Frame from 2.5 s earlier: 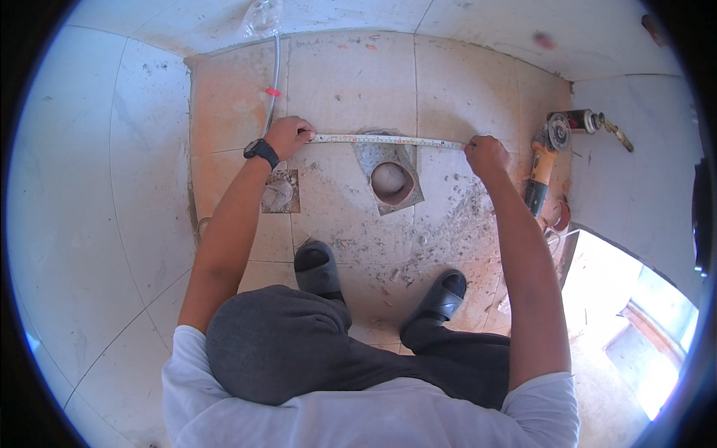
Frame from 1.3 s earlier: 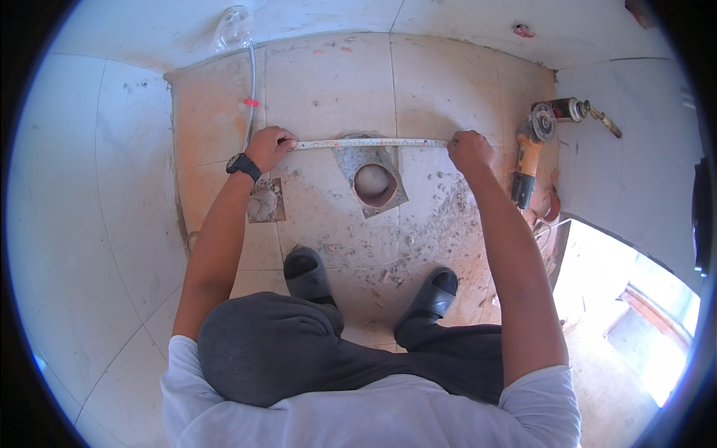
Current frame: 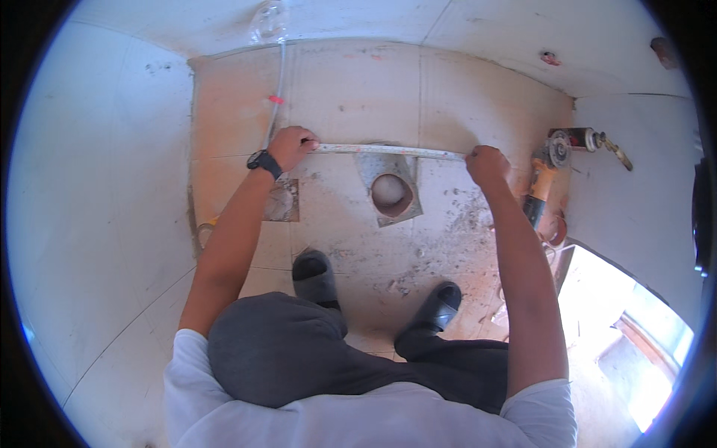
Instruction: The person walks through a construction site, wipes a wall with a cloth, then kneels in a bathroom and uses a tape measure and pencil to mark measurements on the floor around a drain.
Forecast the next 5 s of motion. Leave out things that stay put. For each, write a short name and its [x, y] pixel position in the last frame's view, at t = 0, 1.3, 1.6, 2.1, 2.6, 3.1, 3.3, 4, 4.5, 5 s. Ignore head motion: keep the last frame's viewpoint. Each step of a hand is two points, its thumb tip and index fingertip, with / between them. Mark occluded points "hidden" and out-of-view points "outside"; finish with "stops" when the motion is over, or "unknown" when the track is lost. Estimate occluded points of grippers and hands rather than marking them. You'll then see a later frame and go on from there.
green tape measure: [403, 150] [405, 154] [404, 151] [417, 152] [456, 154] [457, 156] [456, 156] [472, 157] [484, 158] [484, 159]
left hand: [315, 145]/[314, 142] [314, 149]/[314, 146] [314, 147]/[314, 144] [328, 134]/[329, 128] [431, 145]/[448, 152] [437, 147]/[452, 153] [439, 148]/[451, 150] [450, 157]/[452, 144] [440, 152]/[453, 157] [445, 153]/[456, 156]
right hand: [472, 158]/[477, 158] [475, 159]/[477, 158] [469, 158]/[477, 157] [475, 157]/[475, 154] [472, 158]/[473, 155] [472, 157]/[473, 155] [471, 158]/[472, 156] [482, 154]/[485, 139] [410, 207]/[419, 172] [433, 208]/[433, 199]

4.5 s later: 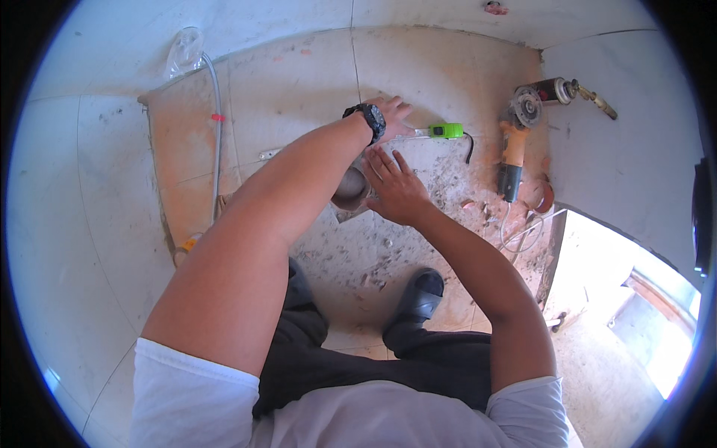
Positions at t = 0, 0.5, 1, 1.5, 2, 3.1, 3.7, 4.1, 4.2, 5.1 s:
yellow pencil: hidden hidden hidden hidden [497, 112] [424, 152] stops
right hand: [367, 197]/[371, 159] [391, 194]/[391, 185] [559, 183]/[554, 152] [546, 198]/[543, 186] [461, 143]/[460, 140] [403, 149]/[399, 145] [403, 150]/[400, 146] stops

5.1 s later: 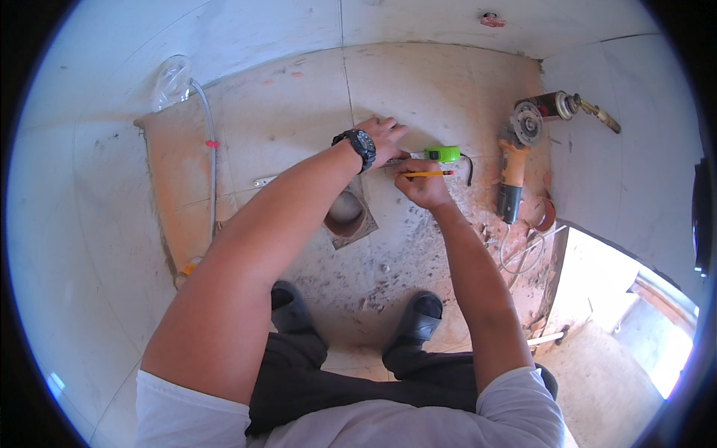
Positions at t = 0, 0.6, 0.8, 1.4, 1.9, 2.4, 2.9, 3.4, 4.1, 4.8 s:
green tape measure: [441, 153] [440, 155] [455, 156] [459, 155] [459, 155] [457, 155] [455, 156] [445, 156] [429, 155] [430, 155]
yellow pencil: [425, 174] [468, 130] [426, 237] [292, 203] [295, 198] [295, 196] [319, 234] [410, 226] [444, 166] [444, 131]
left hand: [390, 159]/[401, 158] [417, 162]/[417, 141] [421, 160]/[424, 140] [424, 155]/[433, 134] [423, 159]/[434, 138] [420, 158]/[429, 139] [421, 156]/[424, 138] [409, 162]/[408, 152] [412, 179]/[403, 169] [418, 184]/[409, 160]
right hand: [400, 177]/[398, 174] [407, 111]/[403, 125] [391, 233]/[392, 231] [273, 198]/[271, 190] [272, 193]/[273, 188] [273, 194]/[273, 189] [304, 232]/[305, 225] [394, 206]/[388, 197] [434, 162]/[432, 150] [403, 126]/[402, 121]

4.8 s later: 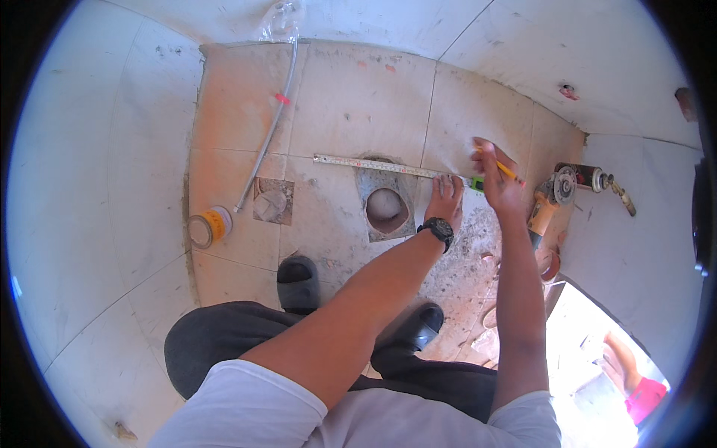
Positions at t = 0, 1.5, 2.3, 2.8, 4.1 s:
green tape measure: [475, 184] [487, 189] stops
yellow pencil: [505, 169] [420, 155] [421, 156] stops
right hand: [475, 152]/[472, 148] [392, 153]/[392, 150] [393, 153]/[393, 151] [393, 152]/[393, 150] [394, 146]/[395, 145]

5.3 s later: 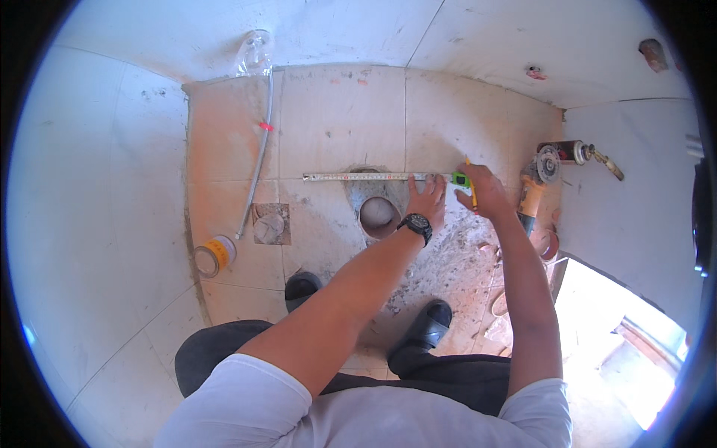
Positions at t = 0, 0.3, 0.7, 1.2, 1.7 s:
green tape measure: [459, 179] [459, 182] [501, 189] [483, 230] [452, 151]
yellow pencil: [472, 187] [467, 188] [512, 193] [496, 212] [504, 132]
left hand: [444, 209]/[442, 181] [439, 216]/[440, 184] [452, 221]/[464, 185] [352, 155]/[342, 147] [467, 108]/[465, 142]
right hand: [461, 190]/[464, 167] [460, 190]/[464, 174] [494, 196]/[504, 182] [479, 214]/[485, 208] [469, 128]/[473, 122]

